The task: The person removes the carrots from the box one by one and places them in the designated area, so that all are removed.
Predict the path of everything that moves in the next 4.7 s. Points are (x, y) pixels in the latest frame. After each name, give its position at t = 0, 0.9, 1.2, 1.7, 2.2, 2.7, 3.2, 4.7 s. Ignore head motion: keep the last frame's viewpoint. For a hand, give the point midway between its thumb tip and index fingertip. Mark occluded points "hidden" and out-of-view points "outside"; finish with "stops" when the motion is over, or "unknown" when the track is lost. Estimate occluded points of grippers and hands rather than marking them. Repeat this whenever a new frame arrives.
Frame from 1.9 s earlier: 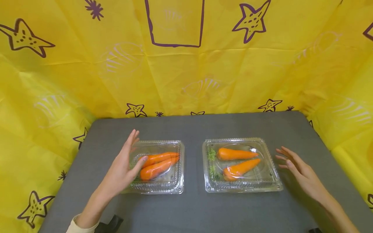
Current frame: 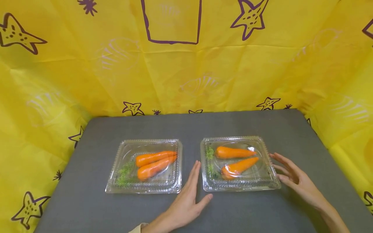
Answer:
left hand: (204, 180) (207, 174) (206, 174) (208, 174) (209, 173) (208, 171) (206, 170) (205, 167)
right hand: (277, 167) (270, 172) (268, 172) (267, 171) (267, 172) (268, 172) (268, 171) (275, 188)

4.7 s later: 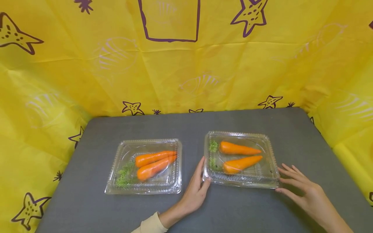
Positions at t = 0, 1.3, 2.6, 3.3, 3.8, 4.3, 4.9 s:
right hand: (277, 189) (281, 188) (283, 183) (288, 176) (294, 160) (296, 143) (292, 124)

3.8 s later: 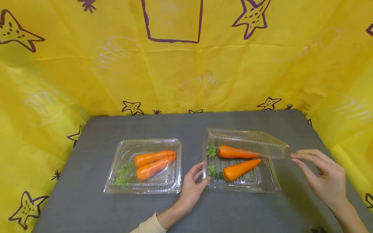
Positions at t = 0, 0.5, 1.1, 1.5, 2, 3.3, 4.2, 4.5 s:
clear plastic clamshell box: (242, 161) (241, 160) (241, 156) (241, 155) (241, 153) stops
right hand: (293, 161) (295, 144) (292, 125) (288, 119) (284, 113) (270, 111) (262, 119) (259, 121)

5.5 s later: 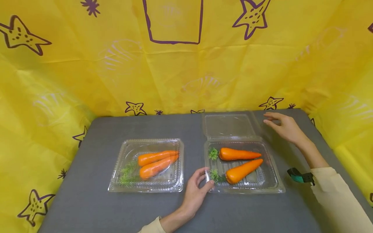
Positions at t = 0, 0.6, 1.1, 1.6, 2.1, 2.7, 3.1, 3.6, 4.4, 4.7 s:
orange carrot with dark green top: (243, 171) (243, 171) (243, 171) (242, 172) (242, 171) (241, 169) (242, 163) (244, 157) (258, 147) (263, 144)
right hand: (264, 119) (252, 140) (237, 167) (235, 176) (234, 177) (231, 171) (233, 163) (236, 155) (255, 140) (260, 135)

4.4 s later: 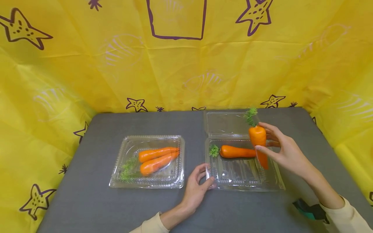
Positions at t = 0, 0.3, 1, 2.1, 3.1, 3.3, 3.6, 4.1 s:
orange carrot with dark green top: (260, 144) (265, 141) (283, 142) (280, 159) (276, 158) stops
right hand: (257, 137) (261, 132) (278, 129) (275, 145) (281, 137) (281, 134) (278, 127) (256, 132)

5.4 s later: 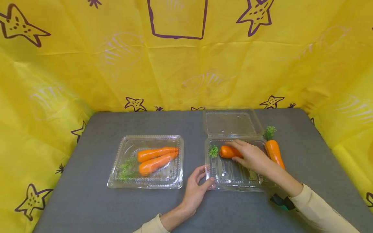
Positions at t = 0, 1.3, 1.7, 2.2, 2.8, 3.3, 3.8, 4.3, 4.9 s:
orange carrot with light green top: (237, 153) (238, 154) (240, 153) (247, 147) (268, 136) (285, 137) (292, 144) (293, 153) (291, 158)
right hand: (228, 152) (230, 150) (233, 150) (242, 141) (265, 129) (285, 127) (294, 132) (292, 140) (289, 144)

